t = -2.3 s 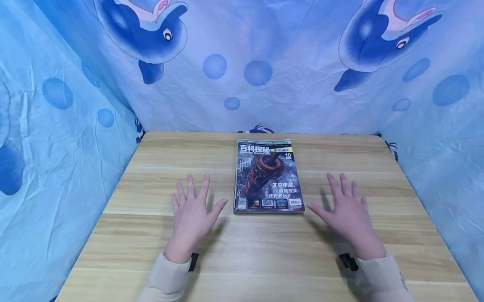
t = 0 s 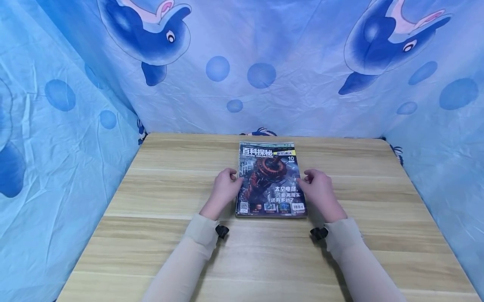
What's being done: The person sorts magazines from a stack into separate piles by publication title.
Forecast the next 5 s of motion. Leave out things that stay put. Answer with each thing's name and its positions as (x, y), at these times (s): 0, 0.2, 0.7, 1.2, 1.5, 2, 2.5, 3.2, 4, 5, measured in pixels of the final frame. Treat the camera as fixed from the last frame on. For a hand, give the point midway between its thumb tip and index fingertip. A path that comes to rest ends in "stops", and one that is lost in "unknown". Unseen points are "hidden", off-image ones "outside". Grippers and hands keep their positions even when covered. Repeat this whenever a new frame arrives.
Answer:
dark science magazine with red machine cover: (269, 179) (269, 179) (269, 178) (269, 178) (270, 178) (271, 177) (270, 170) (251, 168) (213, 165) (191, 161)
left hand: (235, 176) (235, 176) (236, 178) (239, 178) (240, 178) (242, 178) (238, 174) (216, 173) (178, 169) (157, 164)
right hand: (298, 177) (297, 178) (296, 180) (295, 181) (295, 181) (295, 181) (296, 172) (276, 172) (237, 165) (212, 161)

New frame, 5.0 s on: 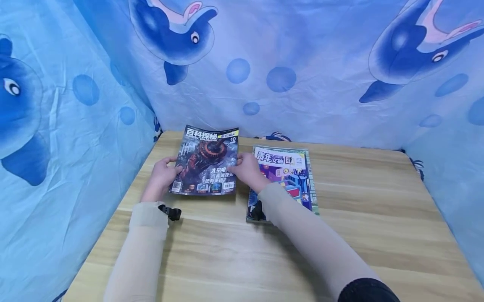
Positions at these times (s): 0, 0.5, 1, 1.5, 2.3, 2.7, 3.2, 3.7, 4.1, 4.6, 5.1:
left hand: (173, 162) (171, 160) (172, 159) (171, 162) (182, 152) (205, 157) (225, 169) (231, 176) (236, 174) (242, 164) (247, 155)
right hand: (227, 163) (225, 162) (223, 168) (222, 169) (229, 161) (256, 162) (291, 172) (304, 184) (308, 190) (310, 198) (309, 201)

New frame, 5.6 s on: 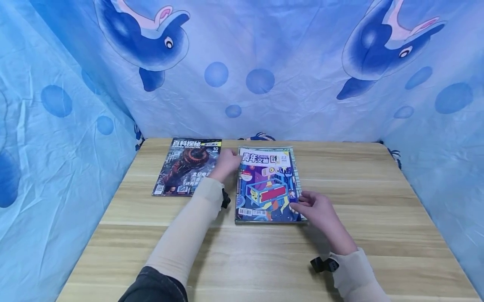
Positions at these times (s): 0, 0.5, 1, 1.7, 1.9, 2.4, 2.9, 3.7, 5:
colorful purple magazine with white header: (267, 185) (266, 184) (266, 184) (265, 183) (265, 183) (264, 183) (264, 184) (245, 197) (202, 240)
left hand: (235, 157) (236, 159) (236, 159) (236, 160) (237, 160) (235, 161) (235, 161) (215, 169) (175, 209)
right hand: (294, 199) (293, 199) (291, 199) (288, 199) (288, 198) (288, 198) (289, 197) (269, 218) (226, 265)

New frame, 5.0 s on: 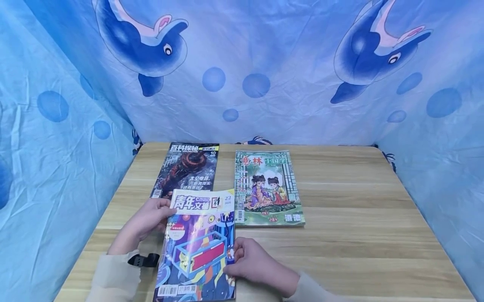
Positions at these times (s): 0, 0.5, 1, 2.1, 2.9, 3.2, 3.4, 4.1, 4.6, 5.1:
colorful purple magazine with white header: (199, 242) (192, 253) stops
left hand: (172, 212) (166, 226) (165, 228) (158, 216) (195, 185) (214, 180) (223, 177) (227, 176) (229, 176) (232, 179)
right hand: (222, 267) (214, 279) (211, 281) (220, 266) (246, 210) (259, 192) (268, 183) (289, 177) (292, 179) (291, 180)

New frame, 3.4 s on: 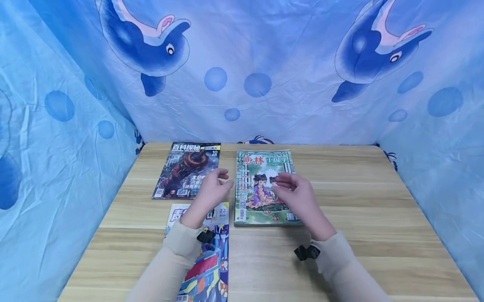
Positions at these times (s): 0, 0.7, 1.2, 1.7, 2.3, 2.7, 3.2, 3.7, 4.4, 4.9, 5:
green magazine with two cartoon girls: (268, 185) (268, 185) (268, 185) (267, 185) (267, 184) (270, 184) (273, 181) (287, 178) (320, 174) (339, 175) (340, 174)
left hand: (225, 176) (230, 175) (231, 176) (234, 179) (235, 177) (240, 180) (242, 175) (256, 174) (288, 168) (308, 172) (310, 174)
right hand: (271, 182) (291, 176) (294, 178) (293, 180) (293, 181) (294, 181) (295, 185) (308, 185) (343, 177) (363, 175) (364, 175)

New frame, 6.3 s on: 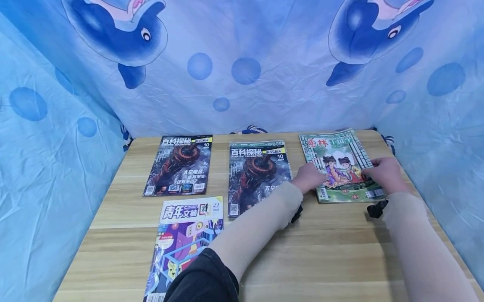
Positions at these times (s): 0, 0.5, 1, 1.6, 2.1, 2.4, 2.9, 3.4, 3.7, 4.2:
left hand: (319, 179) (319, 181) (310, 175) (266, 158) (230, 165) (225, 168) (223, 169) (222, 169) (224, 170) (226, 170)
right hand: (367, 169) (365, 170) (353, 156) (322, 154) (303, 166) (299, 169) (293, 170) (288, 169) stops

